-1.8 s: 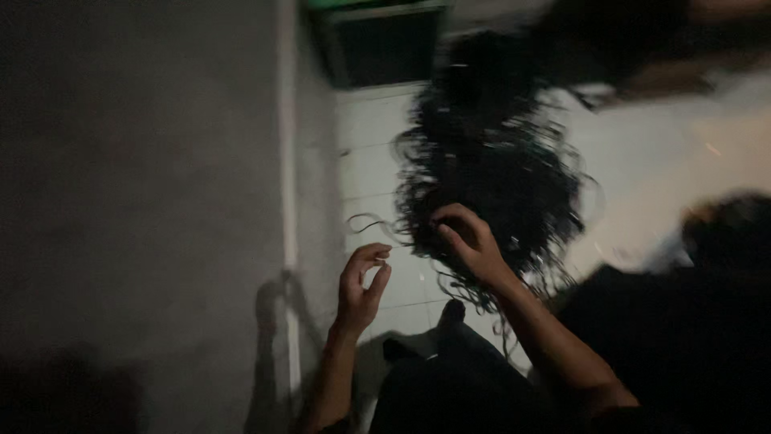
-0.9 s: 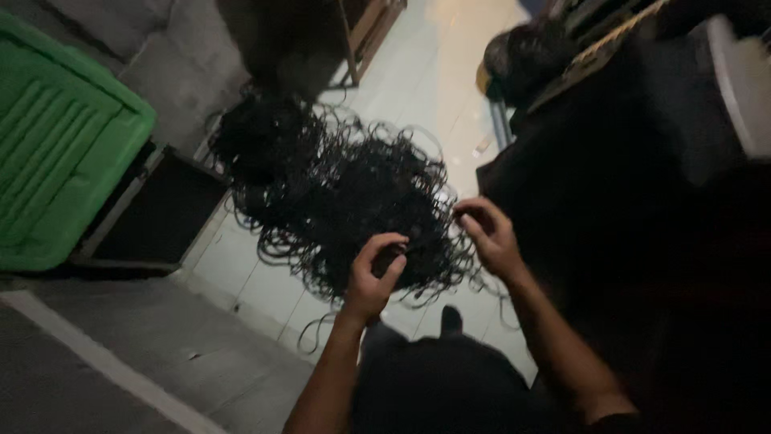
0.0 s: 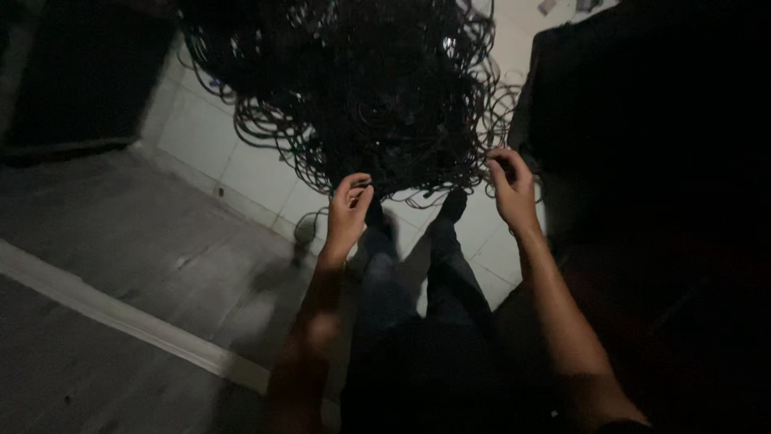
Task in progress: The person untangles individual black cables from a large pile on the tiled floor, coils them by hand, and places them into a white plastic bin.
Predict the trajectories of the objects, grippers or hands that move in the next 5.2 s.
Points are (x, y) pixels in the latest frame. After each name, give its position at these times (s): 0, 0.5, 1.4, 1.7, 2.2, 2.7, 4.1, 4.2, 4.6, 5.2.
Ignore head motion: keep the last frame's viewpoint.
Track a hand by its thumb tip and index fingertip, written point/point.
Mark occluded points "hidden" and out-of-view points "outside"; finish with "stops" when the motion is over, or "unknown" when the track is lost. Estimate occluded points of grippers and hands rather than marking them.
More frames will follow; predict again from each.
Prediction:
black cable with metal jack plug: hidden hidden (423, 149) (427, 208) (377, 122) (390, 143) (379, 113) (403, 132) (453, 166) (276, 144)
left hand: (370, 190)/(368, 178) (401, 138)/(402, 131) (409, 168)/(400, 147) (424, 214)/(421, 205) (283, 139)/(275, 152) (341, 145)/(331, 158) (278, 107)/(268, 101) (354, 144)/(344, 119) (440, 191)/(433, 213) (195, 89)/(231, 103)
right hand: (490, 162)/(489, 157) (439, 90)/(441, 71) (421, 142)/(422, 142) (438, 208)/(443, 213) (510, 165)/(512, 170) (469, 206)/(465, 199) (477, 171)/(476, 187) (475, 167)/(469, 189) (473, 142)/(458, 131) (394, 244)/(401, 249)

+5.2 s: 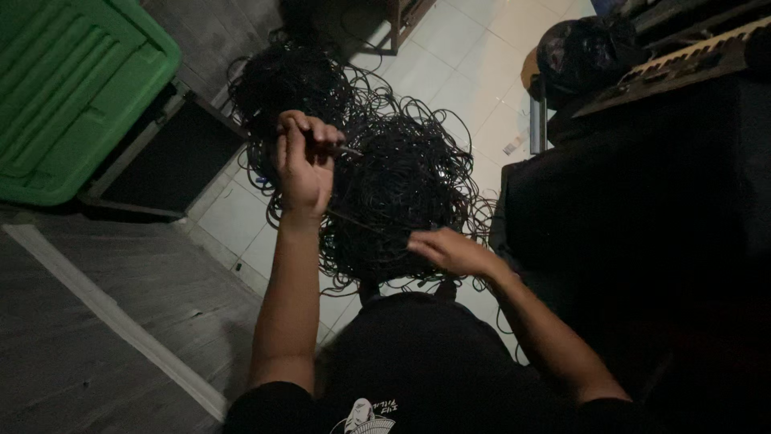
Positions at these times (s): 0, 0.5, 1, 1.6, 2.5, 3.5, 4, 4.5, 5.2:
black cable with metal jack plug: (328, 163) (323, 185) (418, 233) (314, 188) (366, 211) (397, 223) (300, 166) (379, 199) (328, 191)
left hand: (288, 120)/(306, 129) (298, 157)/(306, 157) (415, 221)/(416, 251) (282, 154)/(301, 171) (341, 166)/(354, 196) (397, 209)/(389, 234) (268, 136)/(284, 158) (382, 184)/(373, 203) (300, 161)/(312, 174)
right hand: (412, 245)/(418, 253) (440, 246)/(435, 243) (453, 195)/(452, 187) (405, 255)/(403, 244) (411, 206)/(404, 205) (425, 191)/(431, 201) (400, 250)/(406, 249) (434, 208)/(438, 207) (397, 220)/(400, 223)

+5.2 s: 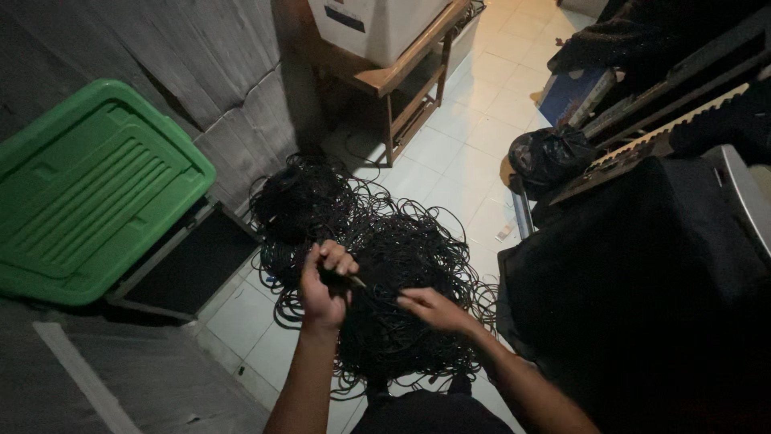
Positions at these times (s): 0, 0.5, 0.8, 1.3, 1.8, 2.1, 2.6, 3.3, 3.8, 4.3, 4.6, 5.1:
black cable with metal jack plug: (337, 272) (322, 262) (397, 297) (368, 280) (365, 278) (378, 278) (298, 252) (295, 234) (367, 258) (326, 229) (413, 289) (385, 264)
left hand: (314, 245)/(324, 256) (310, 247)/(327, 252) (406, 299)/(393, 307) (360, 249)/(361, 276) (365, 253)/(364, 278) (380, 257)/(379, 281) (255, 236)/(273, 257) (265, 221)/(282, 236) (344, 228)/(347, 256) (347, 220)/(355, 240) (423, 284)/(414, 299) (363, 234)/(368, 262)
right hand: (401, 301)/(405, 304) (398, 323)/(401, 314) (439, 292)/(435, 275) (428, 256)/(423, 249) (426, 256)/(423, 240) (399, 250)/(401, 234) (422, 267)/(418, 264) (421, 306)/(417, 302) (390, 268)/(386, 266) (420, 302)/(422, 303) (454, 250)/(440, 238) (410, 271)/(402, 269)

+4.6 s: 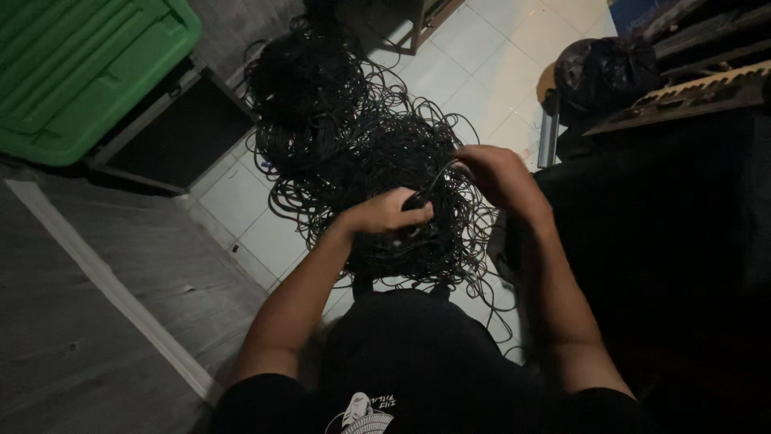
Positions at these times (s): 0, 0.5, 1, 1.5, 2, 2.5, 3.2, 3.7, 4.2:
black cable with metal jack plug: (417, 207) (390, 175) (347, 138) (319, 117) (434, 216) (367, 151) (388, 162) (423, 191) (359, 137)
left hand: (431, 205)/(417, 219) (377, 139)/(377, 173) (311, 97)/(326, 123) (342, 99)/(348, 104) (434, 185)/(433, 226) (335, 116)/(351, 138) (413, 165)/(400, 178) (432, 212)/(430, 201) (304, 104)/(339, 132)
right hand: (469, 172)/(458, 156) (413, 185)/(403, 181) (399, 189)/(392, 190) (404, 227)/(409, 234) (461, 173)/(463, 170) (413, 208)/(408, 215) (452, 195)/(440, 183) (456, 189)/(450, 179) (411, 214)/(412, 223)

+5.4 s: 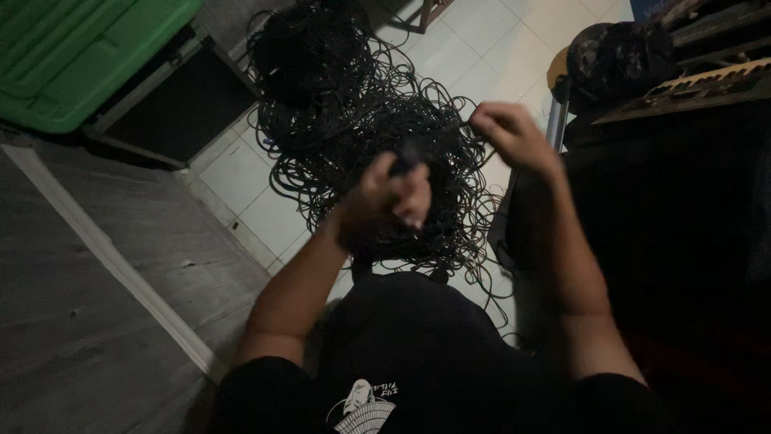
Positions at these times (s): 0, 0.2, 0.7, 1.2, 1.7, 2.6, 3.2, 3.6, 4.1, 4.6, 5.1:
black cable with metal jack plug: (410, 171) (365, 132) (292, 85) (328, 95) (403, 156) (372, 142) (415, 192) (342, 144) (321, 110) (453, 204) (351, 104)
left hand: (409, 177)/(411, 189) (324, 127)/(346, 155) (230, 61)/(274, 87) (372, 102)/(358, 113) (401, 140)/(388, 166) (323, 112)/(336, 144) (379, 174)/(386, 202) (295, 112)/(297, 143) (339, 87)/(347, 94) (465, 209)/(463, 222) (308, 74)/(328, 93)
right hand: (472, 124)/(471, 132) (436, 156)/(450, 167) (398, 188)/(399, 192) (416, 200)/(416, 200) (455, 165)/(431, 180) (436, 152)/(425, 165) (429, 140)/(426, 150) (408, 224)/(419, 233) (424, 231)/(433, 231) (490, 140)/(491, 147) (410, 202)/(416, 215)

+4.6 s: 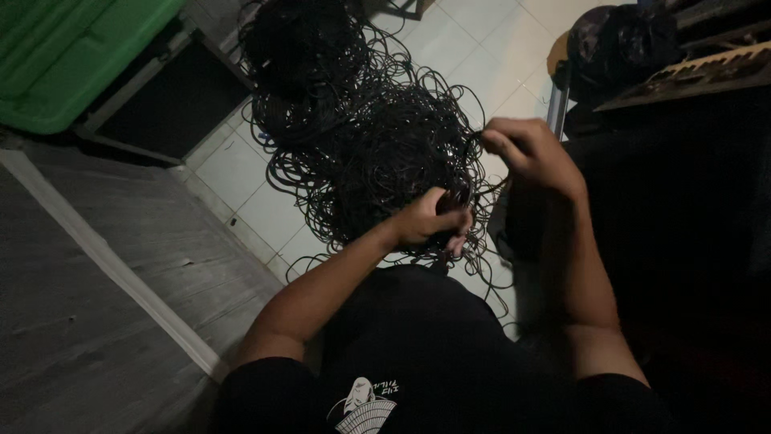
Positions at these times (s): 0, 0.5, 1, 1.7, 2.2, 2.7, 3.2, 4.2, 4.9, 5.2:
black cable with metal jack plug: (451, 207) (345, 110) (342, 98) (351, 121) (317, 104) (428, 214) (358, 155) (420, 215) (272, 109) (312, 109)
left hand: (463, 212)/(461, 225) (300, 82)/(322, 101) (387, 106)/(373, 119) (321, 113)/(349, 129) (335, 95)/(348, 108) (447, 233)/(439, 227) (341, 136)/(346, 156) (430, 234)/(429, 228) (234, 86)/(252, 104) (342, 95)/(346, 103)
right hand: (486, 142)/(487, 150) (408, 205)/(414, 218) (448, 197)/(438, 179) (413, 174)/(422, 190) (425, 230)/(431, 236) (459, 177)/(462, 169) (399, 211)/(401, 224) (440, 148)/(454, 157) (417, 212)/(418, 201) (432, 196)/(442, 195)

